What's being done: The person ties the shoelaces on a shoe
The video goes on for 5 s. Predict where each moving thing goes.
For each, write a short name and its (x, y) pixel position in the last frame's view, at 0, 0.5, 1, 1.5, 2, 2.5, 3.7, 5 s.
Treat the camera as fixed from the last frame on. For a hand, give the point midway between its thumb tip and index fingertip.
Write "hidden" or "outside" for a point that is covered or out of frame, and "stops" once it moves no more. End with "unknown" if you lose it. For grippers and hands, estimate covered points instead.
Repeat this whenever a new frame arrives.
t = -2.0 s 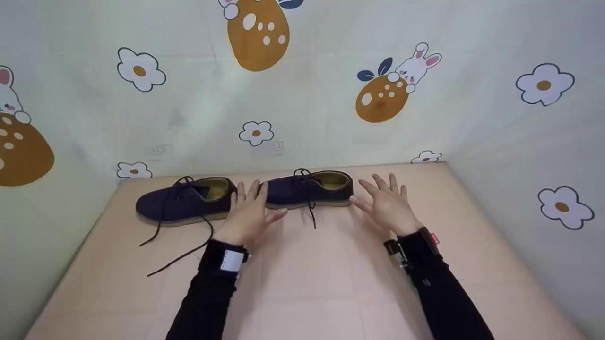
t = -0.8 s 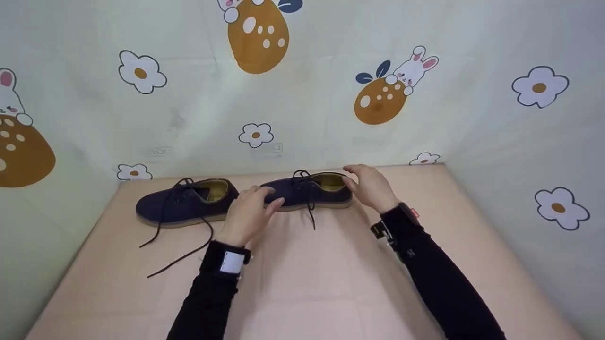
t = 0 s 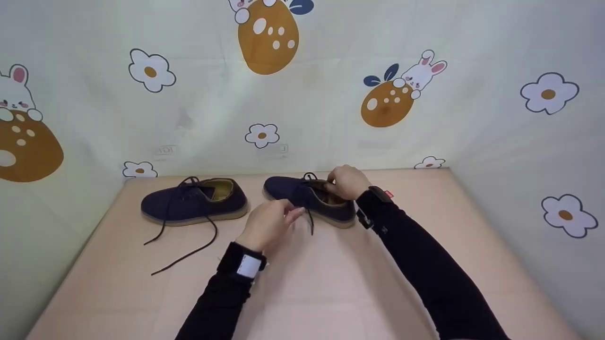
navy blue shoe: (310, 199) (316, 206) (323, 229) (324, 236) stops
dark shoelace: (307, 193) (314, 188) (321, 206) (321, 212) (313, 212) (317, 214) (301, 210) (303, 216)
left hand: (295, 215) (300, 212) (302, 219) (296, 218) (286, 199) (291, 218) (273, 190) (273, 190)
right hand: (323, 190) (327, 201) (337, 226) (338, 224) (332, 219) (328, 220) (331, 223) (330, 214)

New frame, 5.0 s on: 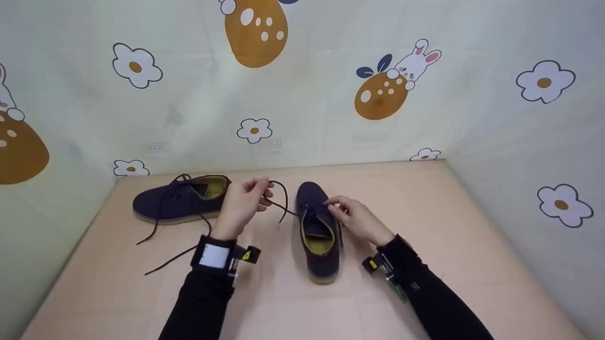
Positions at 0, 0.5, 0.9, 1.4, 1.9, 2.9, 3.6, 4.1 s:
dark shoelace: (297, 212) (315, 209) (315, 210) (316, 212) (316, 212) (318, 209) (341, 207) (347, 204)
left hand: (266, 186) (254, 182) (250, 182) (273, 204) (273, 226) (288, 163) (325, 185) (290, 198)
right hand: (324, 209) (355, 197) (355, 192) (346, 212) (351, 212) (366, 213) (373, 209) (376, 204)

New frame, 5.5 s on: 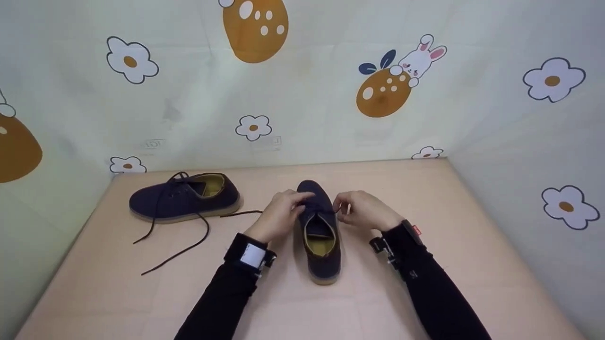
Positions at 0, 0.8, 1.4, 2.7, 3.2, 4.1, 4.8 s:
left hand: (306, 205) (295, 213) (287, 221) (306, 208) (305, 208) (302, 209) (298, 211)
right hand: (334, 217) (369, 197) (401, 195) (325, 205) (316, 217) (328, 219) (348, 209)

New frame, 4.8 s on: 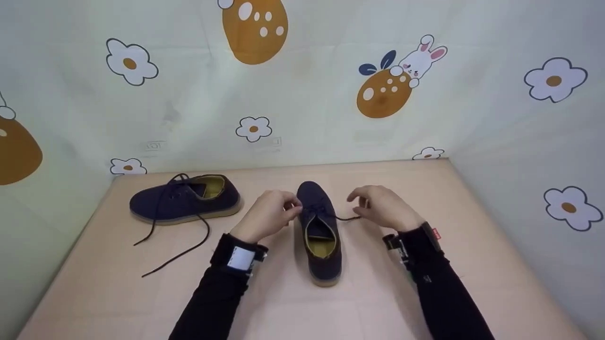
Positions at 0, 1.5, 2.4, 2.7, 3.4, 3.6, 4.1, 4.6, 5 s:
left hand: (299, 213) (303, 219) (293, 217) (287, 222) (285, 210) (294, 191) (278, 185) (285, 199) (295, 220)
right hand: (349, 211) (331, 223) (344, 211) (351, 214) (351, 218) stops

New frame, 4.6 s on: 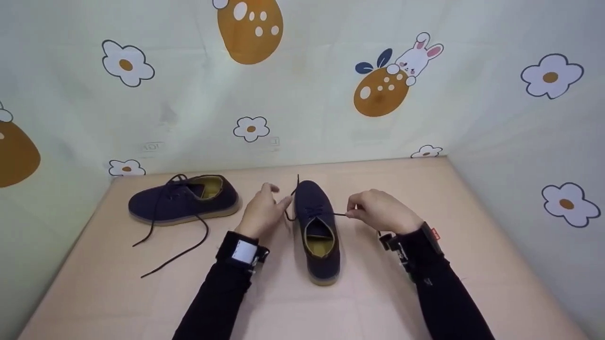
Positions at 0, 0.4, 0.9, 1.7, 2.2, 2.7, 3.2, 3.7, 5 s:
dark shoelace: (315, 212) (316, 212) (316, 212) (317, 210) (317, 208) (319, 206) (306, 188) (304, 200) (298, 200)
left hand: (283, 198) (293, 220) (299, 220) (298, 200) (299, 207) (302, 209) (302, 209) (303, 210) (288, 201)
right hand: (345, 219) (346, 219) (347, 220) (355, 216) (346, 197) (346, 178) (302, 154) (290, 180) (300, 220)

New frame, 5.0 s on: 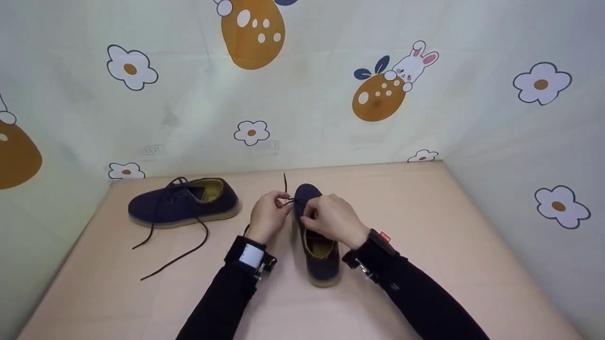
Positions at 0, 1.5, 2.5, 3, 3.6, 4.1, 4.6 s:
dark shoelace: (298, 203) (298, 202) (303, 214) (307, 204) (307, 204) (312, 210) (311, 210)
left hand: (288, 204) (282, 198) (296, 230) (290, 202) (288, 203) (304, 220) (297, 209)
right hand: (300, 222) (304, 221) (309, 206) stops

